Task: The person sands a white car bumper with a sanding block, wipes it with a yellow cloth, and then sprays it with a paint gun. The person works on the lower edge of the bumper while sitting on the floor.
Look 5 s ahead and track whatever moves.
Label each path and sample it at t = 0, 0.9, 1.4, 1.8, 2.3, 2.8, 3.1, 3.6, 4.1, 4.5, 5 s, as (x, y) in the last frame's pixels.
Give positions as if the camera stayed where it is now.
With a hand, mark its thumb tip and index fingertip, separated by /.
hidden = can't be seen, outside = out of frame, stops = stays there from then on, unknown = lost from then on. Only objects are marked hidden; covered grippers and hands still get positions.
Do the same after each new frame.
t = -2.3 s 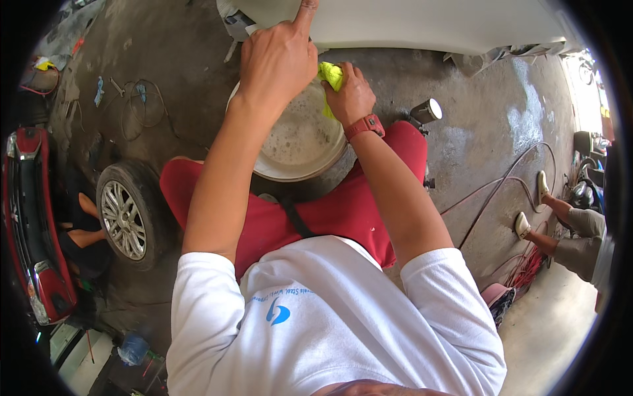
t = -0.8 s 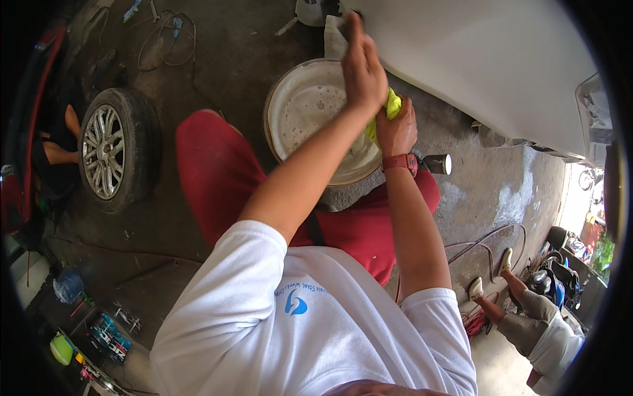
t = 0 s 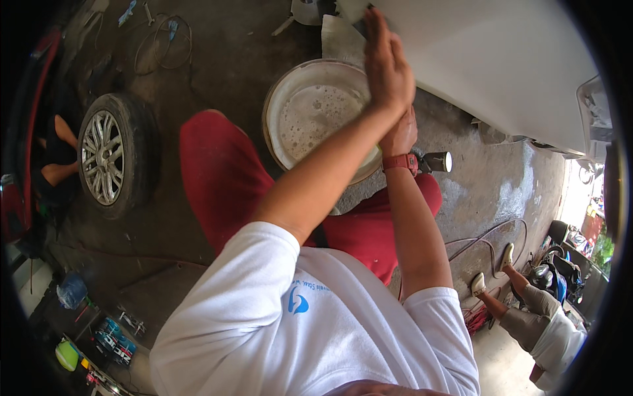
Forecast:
folded grey and tan sandpaper: (368, 18) (378, 42) (394, 45) (392, 26) (383, 30) (361, 36) outside outside outside (368, 23) (403, 44)
yellow cloth: hidden hidden hidden hidden hidden (386, 107) (385, 107) (384, 106) (372, 100) (375, 96) hidden
left hand: (394, 37)/(373, 9) (403, 71)/(391, 36) (421, 79)/(409, 39) (424, 60)/(407, 20) (409, 55)/(393, 18) (381, 54)/(370, 24) outside (341, 12)/outside outside (377, 37)/(353, 10) (426, 84)/(413, 46)
right hand: (381, 106)/(397, 98) (381, 104)/(398, 94) (383, 109)/(398, 102) (381, 111)/(396, 102) (382, 104)/(397, 97) (378, 103)/(396, 95) (378, 105)/(397, 96) (377, 105)/(396, 98) (369, 107)/(386, 96) stops

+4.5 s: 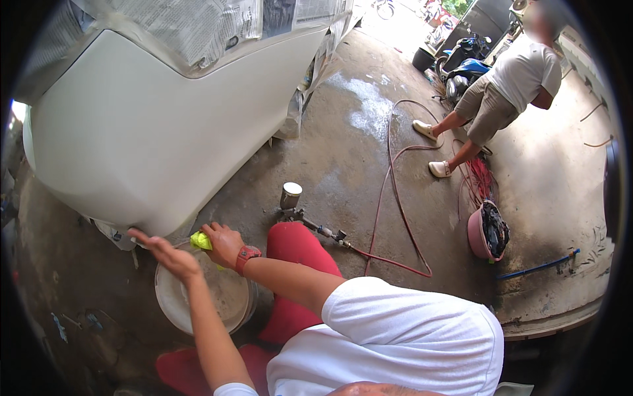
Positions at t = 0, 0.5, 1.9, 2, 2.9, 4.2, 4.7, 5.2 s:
folded grey and tan sandpaper: (136, 234) (160, 214) (171, 223) (172, 228) (183, 283) (110, 233) (156, 237) (146, 290)
yellow cloth: (202, 241) hidden (206, 245) (206, 249) (213, 275) (202, 232) (204, 229) (201, 233)
left hand: (143, 240)/(128, 233) (192, 211)/(164, 205) (196, 216)/(169, 212) (189, 230)/(171, 218) (157, 289)/(166, 267) (112, 230)/(104, 227) (150, 252)/(142, 241) (136, 315)/(137, 290)
right hand: (208, 248)/(204, 231) (207, 239)/(207, 231) (212, 228)/(203, 217) (212, 223)/(202, 217) (190, 269)/(190, 264) (210, 243)/(198, 225) (213, 240)/(201, 224) (201, 246)/(192, 222)

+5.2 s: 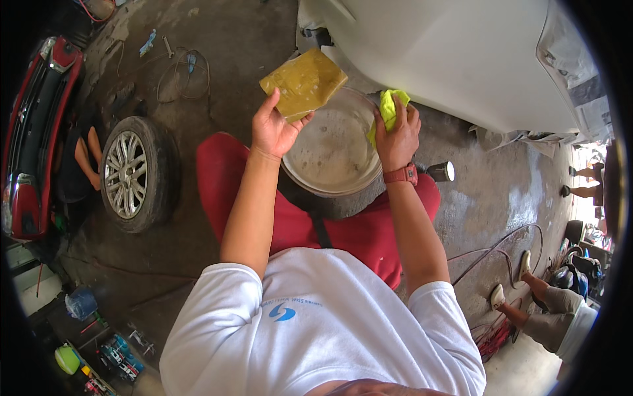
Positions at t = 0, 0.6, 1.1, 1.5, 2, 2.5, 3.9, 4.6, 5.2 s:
folded grey and tan sandpaper: (304, 84) (326, 105) (337, 122) (335, 123) (330, 62) (360, 55) (380, 52) (360, 51) (355, 39)
yellow cloth: (389, 111) (374, 142) (374, 142) (374, 142) (375, 117) (367, 115) stops
left hand: (269, 87)/(292, 76) (308, 107)/(324, 95) (306, 116)/(317, 108) (303, 104)/(315, 86) (317, 57)/(321, 44) (384, 67)/(367, 44) (414, 67)/(381, 48) (386, 53)/(365, 37) (372, 44)/(353, 26)
right hand: (373, 116)/(391, 97) (357, 97)/(363, 80) (357, 109)/(355, 105) (353, 113)/(352, 103) (362, 117)/(384, 95) (365, 127)/(382, 108) (357, 121)/(379, 96) (363, 123)/(377, 112) (367, 124)/(378, 103)

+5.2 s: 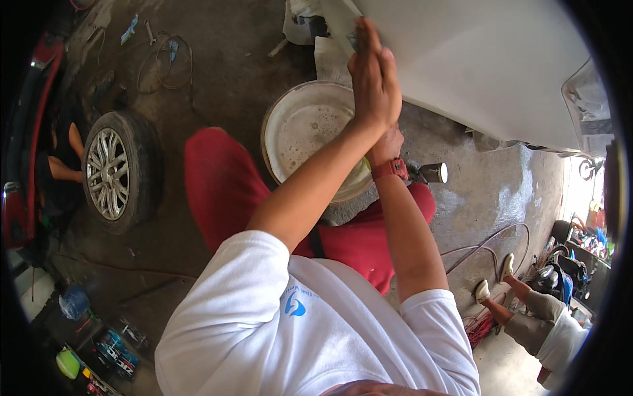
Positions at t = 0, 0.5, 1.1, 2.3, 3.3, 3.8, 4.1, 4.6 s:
folded grey and tan sandpaper: (359, 36) (390, 42) (360, 53) (356, 38) (375, 72) (360, 54) (394, 41) (384, 50)
yellow cloth: (364, 113) (368, 113) hidden (384, 106) hidden (364, 114) stops
left hand: (379, 45)/(357, 19) (427, 81)/(398, 42) (398, 59)/(364, 32) (374, 53)/(353, 28) (400, 92)/(377, 59) (397, 47)/(366, 29) (430, 79)/(409, 36) (389, 65)/(360, 45)
right hand: (362, 124)/(375, 101) (352, 123)/(377, 101) (353, 123)/(374, 114) (357, 124)/(375, 99) (356, 125)/(379, 107) (352, 127)/(374, 104) (351, 122)/(374, 103) (355, 126)/(373, 110)

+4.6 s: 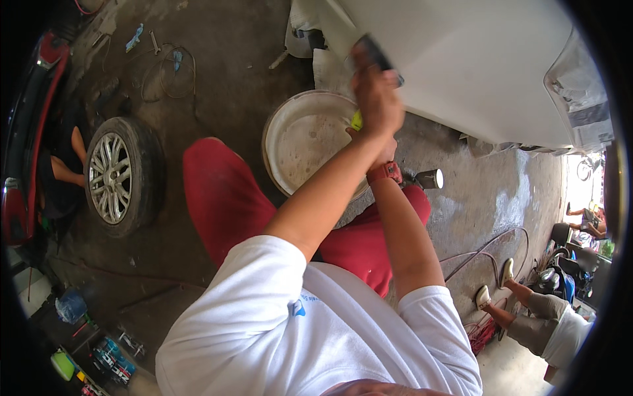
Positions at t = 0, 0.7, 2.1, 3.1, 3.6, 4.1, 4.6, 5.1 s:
folded grey and tan sandpaper: (377, 59) (308, 116) (316, 75) (318, 35) (322, 39) (338, 60) (376, 63) (351, 75)
yellow cloth: (357, 120) (366, 130) (365, 126) (366, 122) (366, 121) (383, 111) (356, 122) (378, 109)
left hand: (382, 73)/(355, 55) (304, 120)/(309, 92) (325, 74)/(316, 54) (318, 30)/(319, 29) (332, 40)/(324, 32) (352, 63)/(338, 47) (398, 89)/(385, 57) (368, 74)/(351, 51)
right hand: (352, 133)/(369, 119) (361, 119)/(381, 104) (350, 125)/(376, 101) (347, 133)/(372, 104) (354, 134)/(373, 104) (350, 135)/(372, 106) (348, 135)/(371, 119) (354, 131)/(368, 115)

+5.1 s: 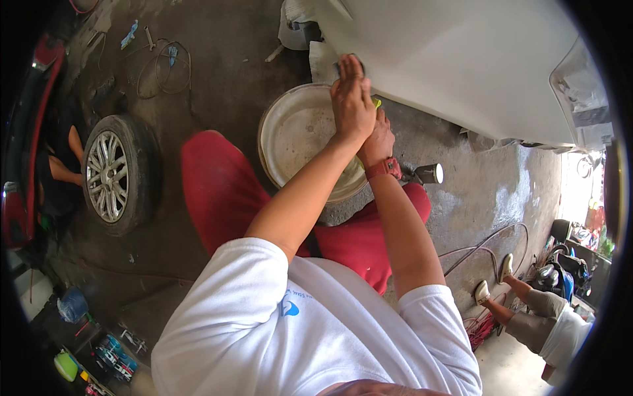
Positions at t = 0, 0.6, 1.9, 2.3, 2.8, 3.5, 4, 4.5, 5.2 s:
folded grey and tan sandpaper: (348, 68) (350, 29) outside (456, 46) (297, 152) (310, 164) stops
yellow cloth: (376, 103) (376, 106) (359, 113) (357, 109) (380, 130) (478, 9) outside (394, 63) (325, 33)
left hand: (365, 68)/(347, 44) (363, 54)/(348, 28) outside (480, 98)/(495, 65) (319, 150)/(303, 121) (487, 52)/(522, 34) outside (405, 87)/(388, 54) (326, 41)/(316, 25)
right hand: (351, 125)/(366, 109) (347, 126)/(367, 97) (340, 126)/(364, 99) (344, 119)/(366, 96) (376, 120)/(393, 104) (351, 134)/(366, 124) (351, 136)/(361, 129) stops

